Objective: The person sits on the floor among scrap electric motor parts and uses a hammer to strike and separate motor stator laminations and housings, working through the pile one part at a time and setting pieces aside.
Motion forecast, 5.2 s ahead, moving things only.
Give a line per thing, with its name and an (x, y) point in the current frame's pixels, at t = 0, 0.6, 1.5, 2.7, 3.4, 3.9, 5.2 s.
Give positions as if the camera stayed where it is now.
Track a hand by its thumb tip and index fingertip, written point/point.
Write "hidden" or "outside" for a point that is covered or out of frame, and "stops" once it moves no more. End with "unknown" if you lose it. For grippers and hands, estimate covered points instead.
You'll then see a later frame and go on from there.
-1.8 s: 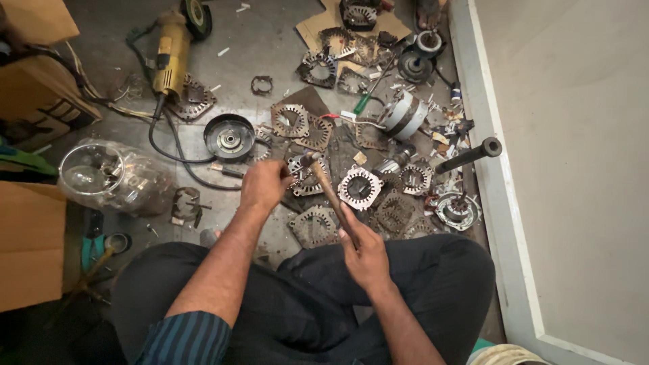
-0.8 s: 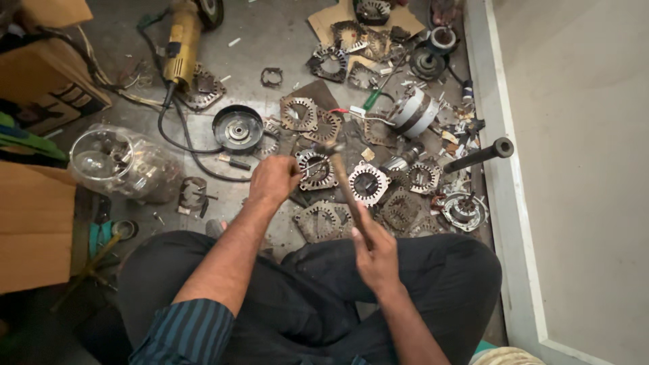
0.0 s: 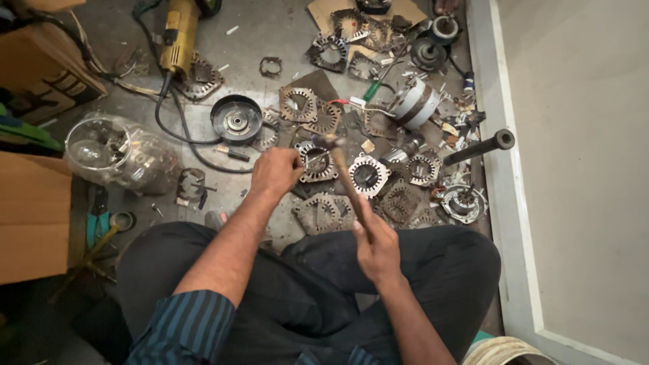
wooden-handled hammer: (347, 180) (364, 182) (340, 188) (360, 187) (358, 178) (382, 183) (377, 170)
right hand: (356, 222)/(362, 193) (362, 223)/(369, 196) (352, 229)/(354, 197) (359, 228)/(369, 202) (362, 224)/(373, 195) (367, 222)/(382, 197) (365, 210)/(371, 195)

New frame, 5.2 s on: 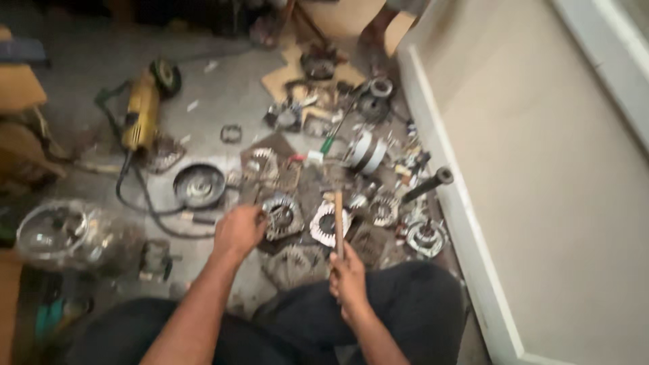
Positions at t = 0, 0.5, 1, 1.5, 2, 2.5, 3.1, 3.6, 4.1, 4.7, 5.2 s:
wooden-handled hammer: (339, 218) (337, 225) (337, 225) (336, 226) (330, 227) (325, 229) (324, 230) (325, 220) (327, 227) (389, 209) (425, 218)
thin metal pin: (274, 212) (273, 207) (275, 210) (252, 192) (257, 196) (262, 203) (266, 204) (278, 217) (276, 215) (273, 212) (252, 183)
left hand: (266, 221)/(262, 216) (261, 216)/(261, 213) (262, 216)/(263, 213) (246, 189)/(241, 186) (251, 209)/(248, 203) (252, 214)/(251, 207) (256, 216)/(256, 208) (267, 229)/(267, 221) (265, 230)/(265, 223) (261, 225)/(260, 221) (239, 202)/(239, 195)
right hand: (332, 258)/(337, 242) (331, 253)/(332, 244) (332, 256)/(332, 244) (331, 258)/(331, 244) (325, 262)/(326, 245) (320, 264)/(322, 246) (320, 265)/(321, 247) (324, 267)/(333, 240) (329, 270)/(337, 248) (365, 253)/(371, 232) (401, 255)/(404, 235)

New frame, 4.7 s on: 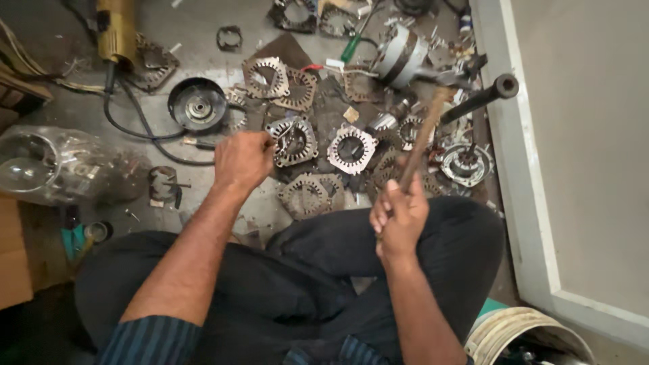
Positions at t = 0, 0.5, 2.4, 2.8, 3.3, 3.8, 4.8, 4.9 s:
wooden-handled hammer: (426, 130) (473, 141) (372, 136) (357, 140) (336, 145) (319, 137) (315, 124) (306, 125)
thin metal pin: (284, 133) (253, 97) hidden hidden hidden hidden hidden hidden
left hand: (271, 148)/(270, 143) (240, 121)/(238, 112) (288, 183)/(290, 158) (472, 351)/(486, 338) outside outside (249, 134)/(245, 133) (254, 137)/(246, 139)
right hand: (390, 183)/(399, 158) (434, 187)/(442, 162) (351, 171)/(364, 153) (318, 177)/(329, 151) (321, 173)/(328, 149) (301, 178)/(305, 159) (321, 164)/(322, 172) (314, 163)/(318, 169)

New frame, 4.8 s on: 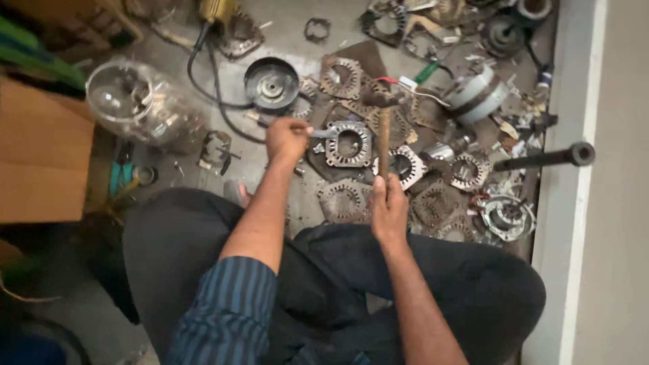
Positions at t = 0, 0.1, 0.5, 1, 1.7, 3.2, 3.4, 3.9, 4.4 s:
wooden-handled hammer: (383, 140) (373, 138) (357, 148) (356, 149) (351, 150) (349, 156) (353, 146) (357, 150) (350, 155)
right hand: (378, 180)/(374, 187) (370, 176)/(370, 182) (361, 181)/(368, 170) (359, 182)/(367, 169) (358, 184)/(365, 172) stops

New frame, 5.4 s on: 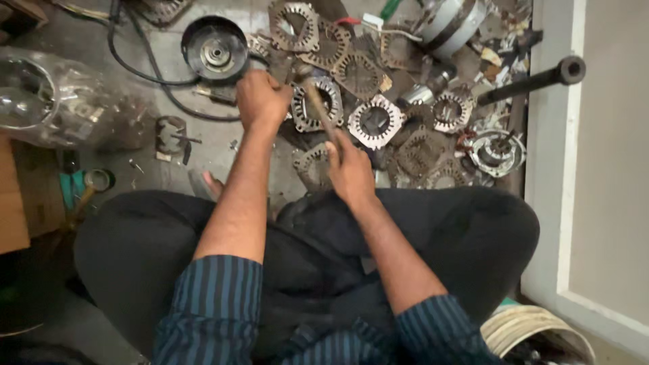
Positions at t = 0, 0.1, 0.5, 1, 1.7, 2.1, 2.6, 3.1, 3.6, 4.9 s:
wooden-handled hammer: (322, 112) (316, 114) (328, 104) (345, 94) (323, 108) (332, 95) (334, 98) (321, 99) (318, 114) (350, 94)
flat metal strip: hidden hidden hidden (284, 100) (294, 106) (297, 106) (296, 105) (290, 107) (291, 109) (291, 103)
left hand: (285, 87)/(276, 91) (286, 89)/(276, 92) (280, 89)/(270, 98) (286, 108)/(283, 112) (293, 117)/(285, 120) (294, 118)/(284, 119) (294, 118)/(285, 120) (285, 111)/(279, 118) (285, 108)/(279, 116) (287, 118)/(276, 122)
right hand: (330, 146)/(336, 133) (329, 146)/(335, 133) (336, 136)/(337, 129) (345, 128)/(340, 123) (332, 144)/(337, 111) (336, 141)/(341, 110) (340, 137)/(344, 106) (336, 139)/(340, 112) (334, 141)/(337, 119) (355, 135)/(355, 117)

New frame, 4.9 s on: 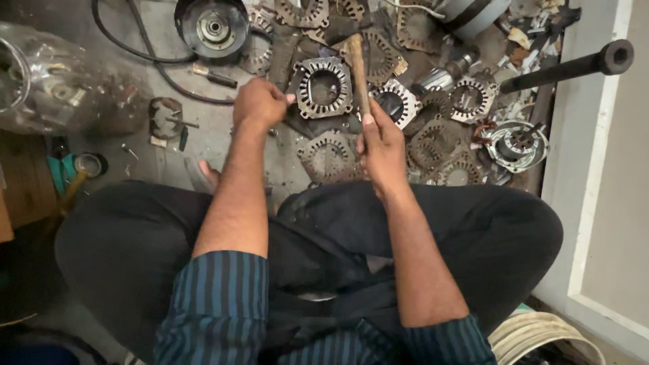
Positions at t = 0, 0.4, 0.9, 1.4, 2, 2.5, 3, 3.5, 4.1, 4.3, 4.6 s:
wooden-handled hammer: (360, 76) (348, 82) (338, 95) (359, 77) (336, 99) (373, 76) (353, 84) (343, 94) (344, 92) (358, 80) (358, 83)
flat metal strip: (295, 84) (296, 84) (295, 90) (300, 86) (292, 99) (293, 94) (297, 88) (297, 92) (300, 76) (305, 73) (298, 74)
left hand: (291, 100)/(279, 104) (291, 97)/(280, 99) (289, 101)/(280, 101) (295, 97)/(285, 96) (289, 102)/(279, 100) (287, 103)/(279, 99) (286, 90)/(280, 85) (289, 85)/(280, 91) (294, 66)/(289, 77) (297, 69)/(289, 80) (295, 67)/(288, 68)
right hand: (364, 122)/(364, 102) (355, 122)/(359, 93) (352, 127)/(352, 100) (364, 126)/(369, 94) (354, 129)/(358, 102) (366, 125)/(374, 97) (360, 128)/(365, 101) (351, 135)/(356, 107) (361, 130)/(366, 113) (385, 115)/(390, 105) (382, 110)/(386, 105)

